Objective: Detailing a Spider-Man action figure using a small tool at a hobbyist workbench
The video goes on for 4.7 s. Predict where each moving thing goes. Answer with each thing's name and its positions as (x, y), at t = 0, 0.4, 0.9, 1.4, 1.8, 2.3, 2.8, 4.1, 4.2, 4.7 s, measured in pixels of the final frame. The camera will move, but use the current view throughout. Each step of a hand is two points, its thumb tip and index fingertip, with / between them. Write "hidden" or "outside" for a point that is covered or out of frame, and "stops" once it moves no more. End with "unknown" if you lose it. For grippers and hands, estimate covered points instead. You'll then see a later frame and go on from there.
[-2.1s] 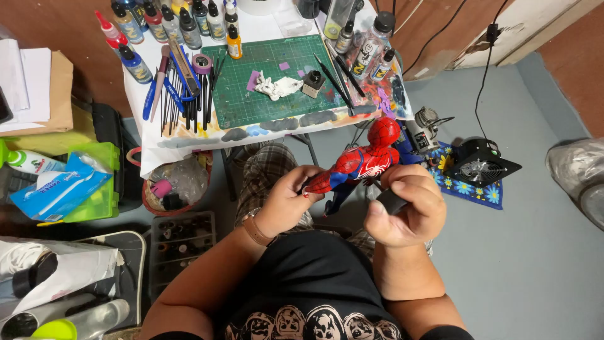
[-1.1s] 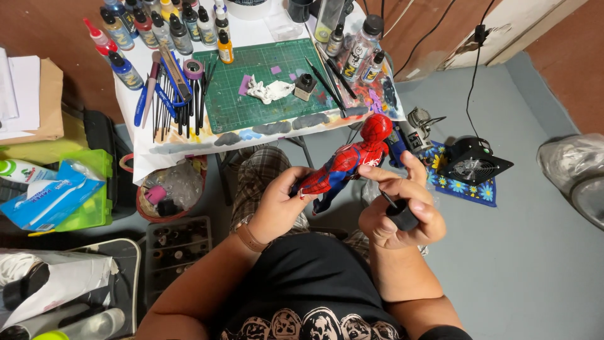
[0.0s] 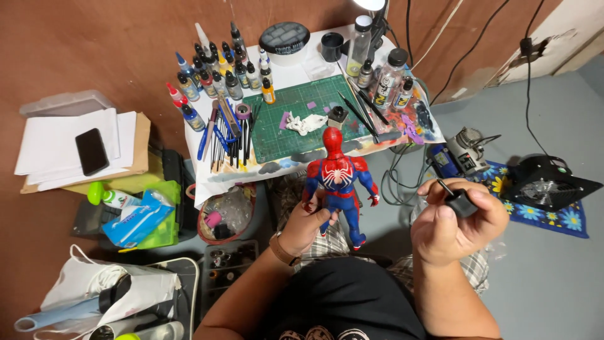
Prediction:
Spider-Man action figure: (338, 181) (305, 168) (303, 164) (304, 164) (304, 163) (338, 177) (341, 180) (350, 191) stops
black bottle cap with applicator brush: (461, 203) (407, 130) (355, 99) (355, 102) (376, 100) (370, 175) (366, 191) (371, 202) stops
left hand: (328, 208)/(335, 195) (302, 201)/(303, 189) (297, 196)/(299, 185) (297, 196)/(299, 187) (299, 193)/(302, 182) (324, 206)/(327, 197) (329, 201)/(329, 195) (331, 209)/(338, 195) (331, 209)/(338, 195) (331, 208)/(336, 189)
right hand: (446, 206)/(476, 200) (406, 130)/(410, 120) (352, 103)/(355, 90) (353, 105)/(356, 95) (372, 104)/(375, 93) (353, 183)/(370, 164) (346, 193)/(368, 178) (359, 203)/(377, 188) stops

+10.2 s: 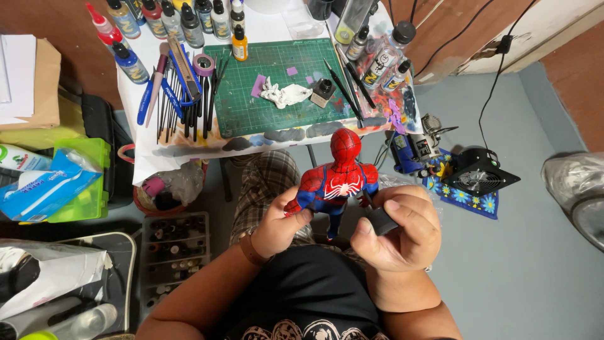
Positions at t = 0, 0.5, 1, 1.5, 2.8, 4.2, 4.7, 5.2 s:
black bottle cap with applicator brush: (381, 220) (381, 221) (379, 222) (381, 222) (384, 204) (390, 219) (385, 217) (385, 217)
left hand: (317, 205)/(324, 191) (319, 203)/(325, 190) (318, 204)/(324, 190) (319, 204)/(326, 189) (317, 216)/(323, 197) (315, 216)/(319, 204) (317, 212)/(323, 197) (317, 213)/(324, 197)
right hand: (358, 218)/(387, 207) (356, 219)/(386, 207) (354, 220)/(384, 208) (356, 221)/(387, 208) (361, 204)/(390, 191) (365, 219)/(394, 204) (362, 216)/(390, 203) (362, 216)/(390, 202)

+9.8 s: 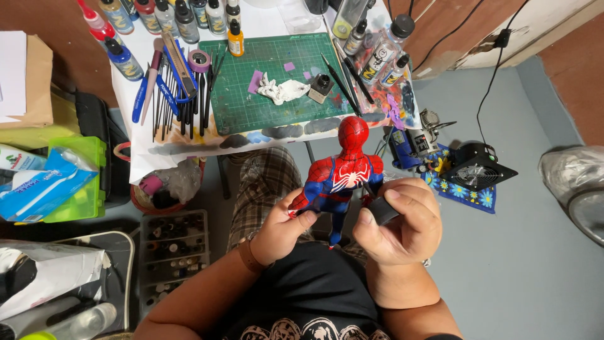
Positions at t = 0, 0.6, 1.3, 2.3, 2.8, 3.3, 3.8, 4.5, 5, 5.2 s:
Spider-Man action figure: (345, 181) (345, 185) (344, 185) (347, 182) (349, 183) (349, 183) (349, 182) (349, 183) (327, 174) (276, 164)
black bottle cap with applicator brush: (382, 211) (388, 214) (386, 210) (386, 214) (379, 212) (377, 212) (375, 209) (375, 211) (419, 196) (388, 115)
left hand: (318, 211)/(319, 186) (318, 211)/(322, 189) (319, 210)/(323, 191) (319, 208)/(321, 186) (322, 209)/(325, 188) (321, 209)/(324, 188) (320, 209)/(323, 187) (321, 210)/(324, 189) (307, 204)/(311, 190) (280, 195)/(285, 180)
right hand: (358, 210)/(389, 197) (365, 213)/(394, 199) (360, 211)/(389, 194) (362, 215)/(390, 199) (354, 213)/(382, 197) (353, 215)/(381, 196) (352, 211)/(380, 193) (352, 214)/(378, 195) (404, 203)/(424, 182) (375, 114)/(389, 102)

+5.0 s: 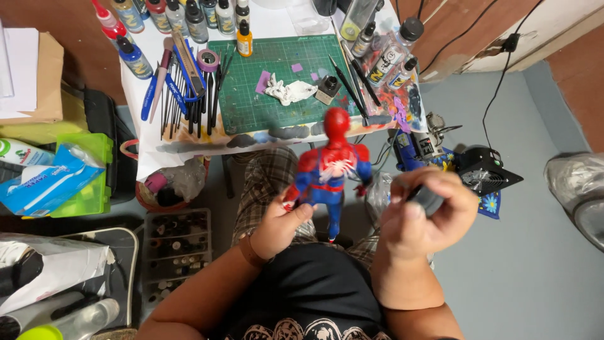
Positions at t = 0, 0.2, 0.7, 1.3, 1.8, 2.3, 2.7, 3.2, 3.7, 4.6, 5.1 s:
Spider-Man action figure: (332, 176) (281, 164) (253, 152) (267, 155) (285, 150) (339, 176) (343, 186) (347, 188) (350, 182) (353, 186) (357, 181)
black bottle cap with applicator brush: (426, 200) (395, 118) (356, 78) (354, 82) (391, 100) (387, 210) (388, 227) (387, 228) (386, 221) (383, 228) (388, 213)
left hand: (312, 205)/(316, 191) (285, 196)/(290, 181) (261, 184)/(264, 175) (269, 188)/(268, 177) (279, 188)/(279, 181) (315, 215)/(317, 192) (316, 218)/(320, 199) (320, 218)/(325, 197) (320, 221)/(325, 201) (325, 228)/(331, 203) (327, 227)/(333, 212)
right hand: (410, 206)/(431, 185) (382, 117)/(396, 104) (352, 82)/(356, 68) (350, 84)/(356, 72) (380, 99)/(393, 84) (363, 218)/(387, 195) (365, 231)/(390, 209) (362, 232)/(387, 210) (361, 228)/(387, 205) (358, 231)/(387, 212) (363, 214)/(392, 198)

